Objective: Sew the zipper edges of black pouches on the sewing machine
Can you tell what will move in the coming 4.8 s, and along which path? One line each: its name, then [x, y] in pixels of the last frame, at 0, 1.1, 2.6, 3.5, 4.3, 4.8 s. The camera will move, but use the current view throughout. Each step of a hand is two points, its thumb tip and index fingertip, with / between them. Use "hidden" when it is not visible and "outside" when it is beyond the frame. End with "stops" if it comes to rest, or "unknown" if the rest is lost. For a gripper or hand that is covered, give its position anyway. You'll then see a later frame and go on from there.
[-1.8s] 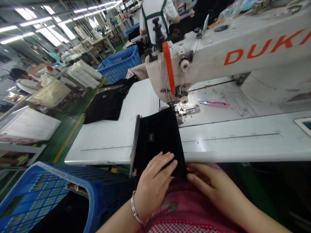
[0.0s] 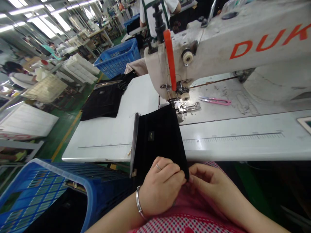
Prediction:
black zippered pouch: [158, 142] [155, 124] [151, 94] [140, 122] [154, 139] [152, 131]
left hand: [183, 179]/[186, 176] [174, 152]/[180, 152] [167, 109]/[173, 111] [167, 122]/[169, 118] [169, 123]/[175, 117] [183, 153]/[184, 136]
right hand: [187, 179]/[188, 184] [188, 152]/[179, 150] [182, 118]/[176, 118] [194, 112]/[193, 109] [184, 124]/[182, 128] [194, 141]/[202, 147]

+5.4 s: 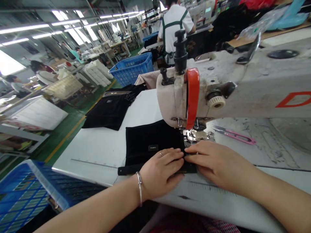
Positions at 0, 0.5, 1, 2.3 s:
black zippered pouch: [153, 144] [153, 128] [154, 119] [152, 122]
left hand: [184, 176]/[187, 163] [180, 151]/[184, 143] [175, 143]/[178, 142] [179, 137]/[181, 137]
right hand: [198, 163]/[185, 161] [197, 152]/[185, 143] [199, 140]/[201, 141] [192, 143]/[186, 140]

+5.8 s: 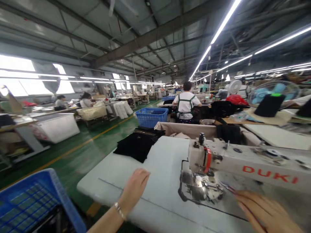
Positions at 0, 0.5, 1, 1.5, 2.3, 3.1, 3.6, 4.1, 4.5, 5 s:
black zippered pouch: [137, 145] [135, 144] [155, 187] [161, 224] outside outside outside outside outside outside
left hand: [148, 177]/[151, 174] [148, 147]/[146, 145] [163, 179]/[165, 169] [174, 192]/[171, 182] [166, 213]/[164, 203] [182, 229]/[182, 223] [182, 227]/[183, 220] [183, 230]/[185, 224] [182, 228]/[186, 226] [177, 221]/[181, 217]

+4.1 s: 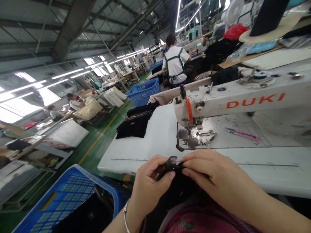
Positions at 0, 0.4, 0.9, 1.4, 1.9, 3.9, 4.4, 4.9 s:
black zippered pouch: [177, 188] [184, 190] [192, 188] [193, 186] [198, 189] hidden hidden [227, 200]
left hand: [172, 172]/[174, 167] [172, 170]/[175, 168] [169, 167]/[171, 164] [180, 171]/[180, 166] [182, 171]/[181, 168] unknown
right hand: [186, 171]/[180, 173] [192, 177]/[187, 183] [204, 172]/[212, 176] [200, 173]/[196, 176] [202, 171]/[206, 174] unknown

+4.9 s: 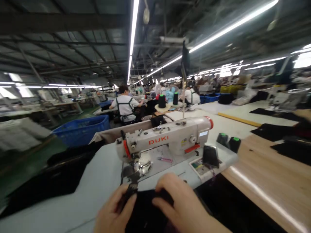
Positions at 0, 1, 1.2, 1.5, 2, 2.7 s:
black zippered pouch: [146, 210] [128, 213] [121, 212] outside [111, 196] [112, 195]
right hand: [156, 200]/[157, 194] [134, 187]/[135, 193] [132, 189]/[128, 191] [129, 206]/[117, 206] [137, 181]/[132, 183] [138, 182]/[133, 183]

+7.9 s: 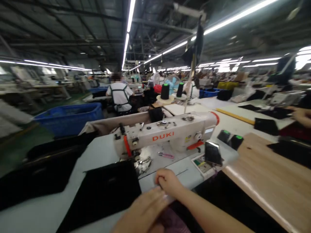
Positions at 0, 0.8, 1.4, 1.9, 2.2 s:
black zippered pouch: [104, 197] [110, 184] [113, 181] stops
left hand: [151, 219]/[156, 199] [131, 205]/[136, 189] [118, 192]/[128, 188] [129, 193]/[135, 184] [138, 181]/[132, 173]
right hand: [152, 181]/[154, 180] [153, 195]/[141, 197] [140, 181]/[133, 178] [147, 174]/[141, 176] [142, 177]/[135, 176]

